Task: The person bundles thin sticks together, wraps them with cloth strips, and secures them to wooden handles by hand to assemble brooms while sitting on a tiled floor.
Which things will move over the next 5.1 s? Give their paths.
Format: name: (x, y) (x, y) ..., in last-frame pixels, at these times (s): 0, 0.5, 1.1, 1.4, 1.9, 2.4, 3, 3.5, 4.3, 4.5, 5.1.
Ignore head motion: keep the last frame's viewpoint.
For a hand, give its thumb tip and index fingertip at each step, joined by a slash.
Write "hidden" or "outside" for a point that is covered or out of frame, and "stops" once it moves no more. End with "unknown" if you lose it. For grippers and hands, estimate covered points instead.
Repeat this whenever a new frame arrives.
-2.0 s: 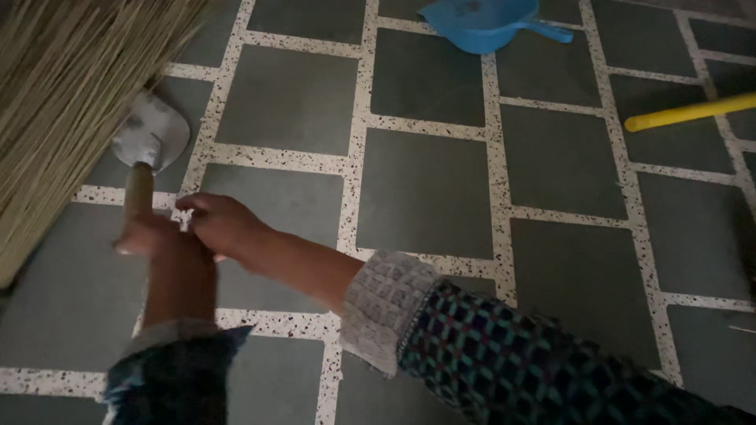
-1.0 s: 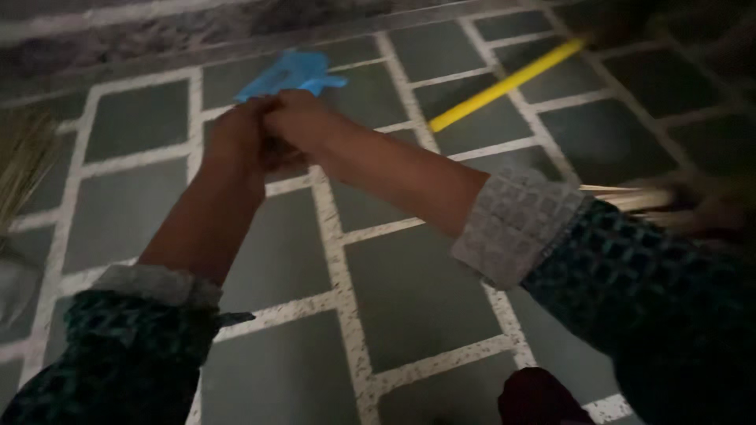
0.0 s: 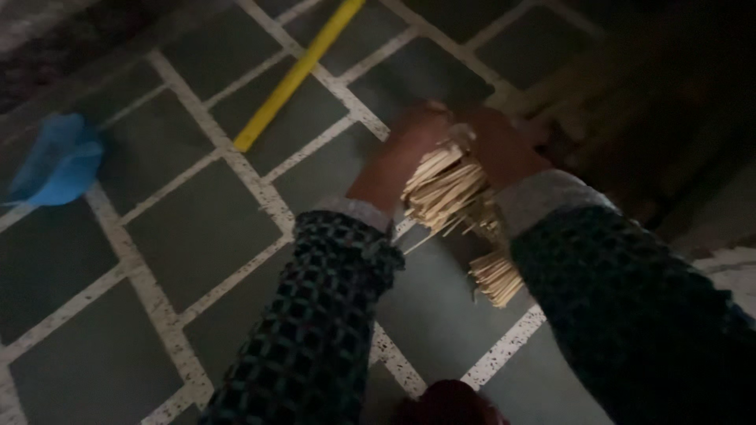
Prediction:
stick broom with dark purple cloth band: (520, 118) (508, 123) (514, 104) (500, 99) (397, 118) (271, 134) (119, 186) (109, 227) (20, 249) outside outside
left hand: (452, 118)/(443, 123) (447, 134)/(432, 134) (439, 145)/(443, 121) (411, 136)/(409, 125) (252, 197)/(248, 158) (97, 252)/(86, 209) outside (124, 366)/(71, 337) (102, 325)/(57, 303) (40, 323)/(4, 318) outside
right hand: (458, 111)/(466, 119) (441, 127)/(458, 131) (465, 99)/(482, 110) (459, 102)/(469, 104) (457, 93)/(448, 120) (340, 69)/(342, 83) (192, 90)/(211, 102) (139, 153)/(164, 146) (26, 164)/(98, 143) outside/(63, 159) outside

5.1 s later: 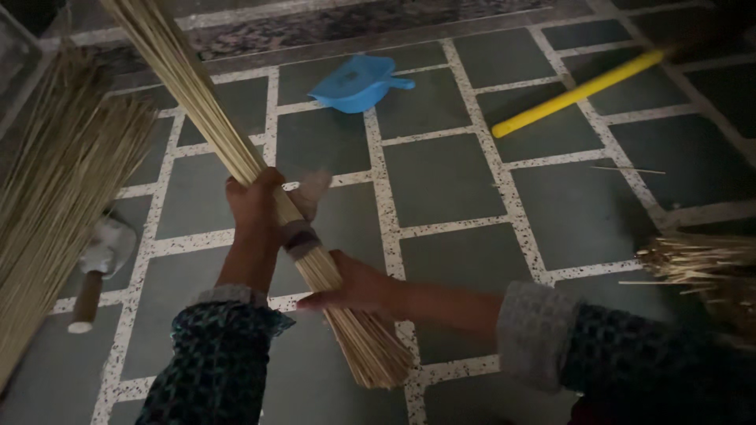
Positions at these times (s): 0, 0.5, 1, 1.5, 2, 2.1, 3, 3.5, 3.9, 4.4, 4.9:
stick broom with dark purple cloth band: (230, 144) (130, 161) outside outside outside stops
stick broom with pink cloth tie: (715, 253) (715, 253) (715, 253) (715, 253) (715, 253) (715, 253) (715, 253) (715, 253) (715, 253) outside outside
left hand: (277, 173)/(259, 170) (159, 203)/(223, 197) (81, 294)/(76, 277) outside (52, 295)/(20, 261) (63, 284)/(40, 251) (434, 185)/(412, 158) (620, 195)/(617, 181) (650, 262)/(639, 247) (696, 290)/(686, 268) (687, 275)/(705, 251)
right hand: (300, 304)/(316, 265) (229, 307)/(236, 286) (83, 367)/(124, 351) (10, 354)/(32, 334) (23, 312)/(8, 294) (41, 297)/(28, 279) (422, 162)/(421, 172) (648, 175)/(636, 185) (716, 259)/(710, 268) (696, 285)/(693, 300) (685, 256)/(668, 255)

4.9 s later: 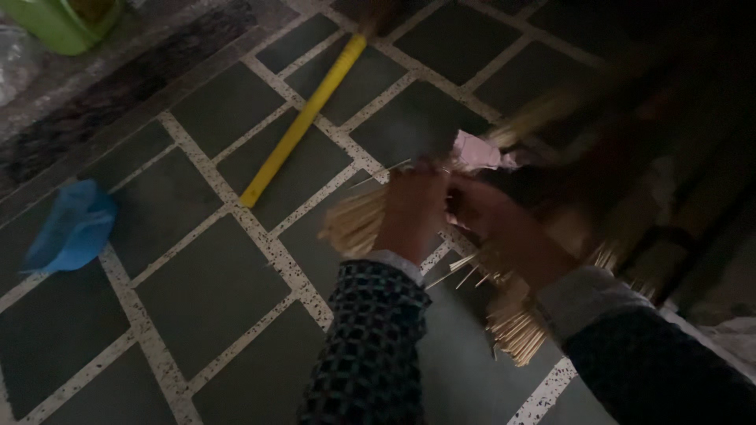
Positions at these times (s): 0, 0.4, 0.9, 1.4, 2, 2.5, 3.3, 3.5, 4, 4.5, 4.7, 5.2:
stick broom with pink cloth tie: (502, 136) (510, 152) (438, 169) (348, 218) (185, 245) (71, 360) outside outside outside hidden hidden hidden
left hand: (439, 210)/(438, 180) (409, 228)/(413, 189) (306, 268)/(309, 228) (220, 341)/(211, 301) outside/(25, 404) outside outside outside unknown
right hand: (439, 183)/(433, 186) (503, 138)/(477, 153) (468, 125)/(459, 132) (424, 136)/(422, 143) (281, 120)/(286, 123) (120, 183)/(137, 176) outside outside outside outside outside unknown

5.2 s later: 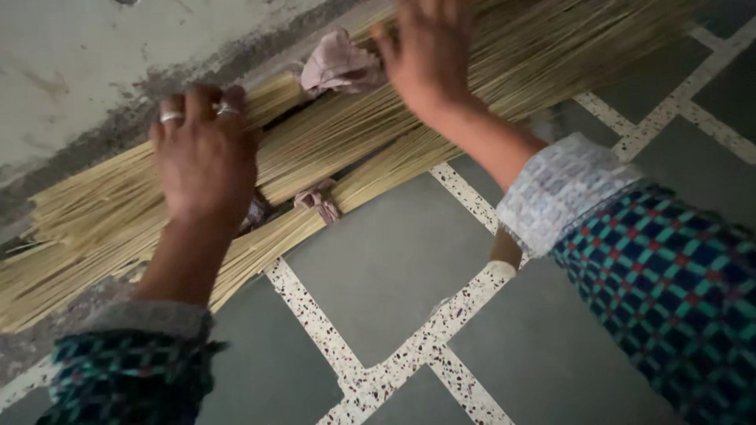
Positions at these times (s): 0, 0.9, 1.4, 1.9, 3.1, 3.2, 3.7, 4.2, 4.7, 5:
stick broom with pink cloth tie: (360, 57) (409, 113) (409, 113) (409, 113) hidden hidden hidden hidden hidden hidden
left hand: (247, 133)/(232, 101) (373, 183)/(345, 112) (467, 210)/(458, 142) (703, 232)/(729, 149) unknown
right hand: (376, 41)/outside (380, 159)/(363, 110) (464, 194)/(462, 143) (714, 227)/(730, 162) unknown

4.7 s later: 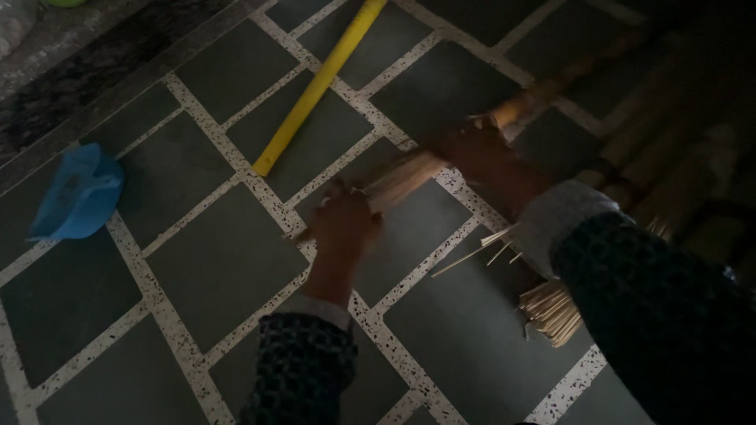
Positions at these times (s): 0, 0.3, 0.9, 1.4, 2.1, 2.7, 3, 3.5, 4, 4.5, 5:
soft brown broom with orange-collared handle: (496, 118) (489, 129) (432, 161) (381, 155) (127, 159) (166, 208) (132, 247) (134, 264) (206, 265) (271, 230) (249, 230)
left hand: (378, 215)/(352, 189) (405, 224)/(382, 213) (408, 243)/(388, 239) (406, 229)/(386, 228) (357, 187)/(347, 177) (235, 238)/(244, 246) (208, 285)/(204, 287) (195, 350)/(145, 311) (254, 361)/(244, 330) (326, 273)/(316, 274) (303, 272)/(296, 264)
right hand: (452, 163)/(450, 158) (444, 157)/(441, 154) (419, 184)/(399, 170) (367, 175)/(359, 147) (120, 193)/(136, 109) (192, 224)/(214, 208) (157, 257)/(187, 246) (126, 273)/(189, 278) (229, 296)/(255, 283) (274, 252)/(289, 239) (258, 240)/(265, 205)

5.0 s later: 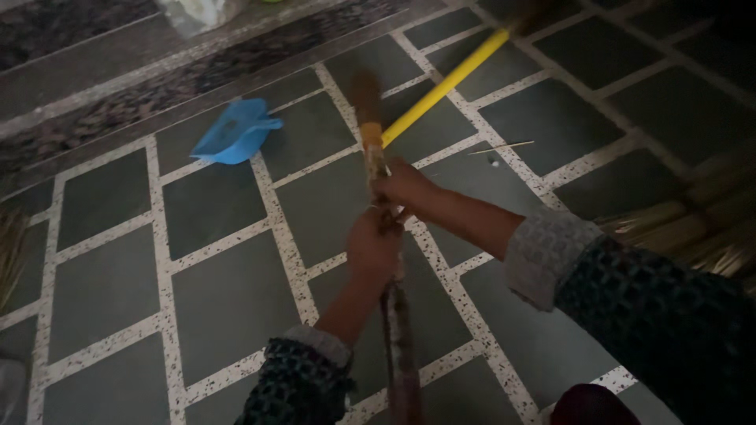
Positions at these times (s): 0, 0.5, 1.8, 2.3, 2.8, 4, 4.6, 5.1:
soft brown broom with orange-collared handle: (378, 175) (288, 170) outside outside outside outside stops
left hand: (396, 225)/(389, 220) (308, 242)/(298, 226) outside outside outside outside (32, 409)/outside (225, 251)/(202, 225)
right hand: (373, 189)/(381, 169) (285, 196)/(283, 190) outside outside outside outside (12, 396)/outside (229, 244)/(230, 233)

